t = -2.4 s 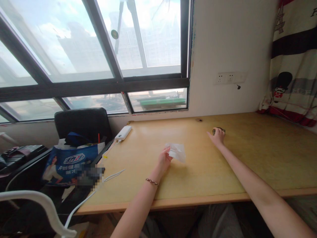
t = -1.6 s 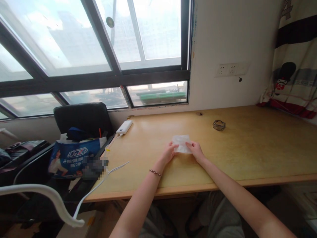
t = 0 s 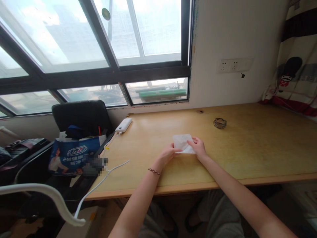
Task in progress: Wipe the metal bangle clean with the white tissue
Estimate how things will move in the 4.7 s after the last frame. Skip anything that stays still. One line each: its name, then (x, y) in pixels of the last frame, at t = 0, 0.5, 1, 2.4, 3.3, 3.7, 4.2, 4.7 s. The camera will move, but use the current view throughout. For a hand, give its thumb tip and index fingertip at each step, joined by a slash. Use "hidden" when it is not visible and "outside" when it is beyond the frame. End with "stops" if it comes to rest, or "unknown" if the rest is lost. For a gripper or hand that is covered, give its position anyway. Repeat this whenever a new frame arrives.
white tissue: (183, 143) (182, 141) (182, 142) (185, 143) (189, 144) (187, 148) (187, 147) (179, 137)
left hand: (183, 151)/(184, 143) (181, 147)/(181, 141) (178, 143)/(179, 141) (177, 144)/(176, 145) (173, 140)/(175, 139) (183, 147)/(186, 144) (183, 151)/(186, 147) (180, 146)/(182, 140)
right hand: (188, 141)/(189, 139) (188, 141)/(187, 142) (188, 142)/(186, 141) (193, 142)/(194, 142) (195, 136)/(196, 134) (192, 139)/(192, 136) (192, 138)/(192, 136) (192, 136)/(187, 133)

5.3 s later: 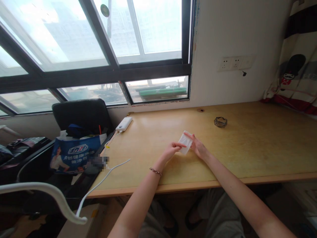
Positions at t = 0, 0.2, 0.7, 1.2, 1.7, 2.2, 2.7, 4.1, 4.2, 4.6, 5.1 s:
white tissue: (185, 143) (185, 143) (187, 141) (188, 139) (187, 139) (183, 142) (182, 157) (183, 153) (183, 151) (184, 147) (183, 143)
left hand: (182, 149)/(186, 147) (181, 149)/(186, 148) (181, 148)/(185, 148) (181, 148)/(185, 148) (179, 139)/(183, 143) (180, 141)/(182, 143) (182, 150)/(181, 149) (181, 144)/(180, 146) (180, 143)/(179, 145) (180, 142)/(179, 144) (177, 140)/(176, 142)
right hand: (194, 134)/(186, 133) (195, 134)/(187, 133) (197, 133)/(190, 131) (199, 132)/(194, 130) (197, 133)/(192, 130) (192, 137)/(188, 133) (182, 150)/(184, 153) (185, 145)/(186, 149) (185, 143)/(188, 147) (189, 139)/(191, 143) (190, 140)/(190, 139)

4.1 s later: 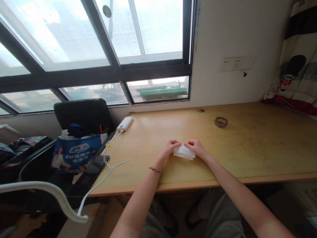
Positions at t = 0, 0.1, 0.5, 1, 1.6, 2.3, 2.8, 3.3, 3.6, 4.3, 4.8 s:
white tissue: (184, 152) (184, 150) (185, 147) (183, 143) (188, 141) (184, 149) (186, 149) (187, 145) (188, 144) (185, 143) (185, 143)
left hand: (182, 144)/(181, 146) (181, 143)/(180, 145) (181, 142)/(179, 144) (177, 139)/(176, 141) (178, 140)/(177, 141) (182, 144)/(182, 144) (183, 145)/(182, 147) (182, 143)/(182, 146) (182, 143)/(182, 145) (180, 141)/(181, 142) (181, 142)/(180, 142)
right hand: (185, 144)/(187, 148) (186, 143)/(188, 147) (190, 139)/(191, 143) (190, 140)/(190, 139) (196, 135)/(197, 136) (188, 141)/(187, 138) (187, 143)/(187, 144) (192, 138)/(192, 139) (194, 136)/(193, 138) stops

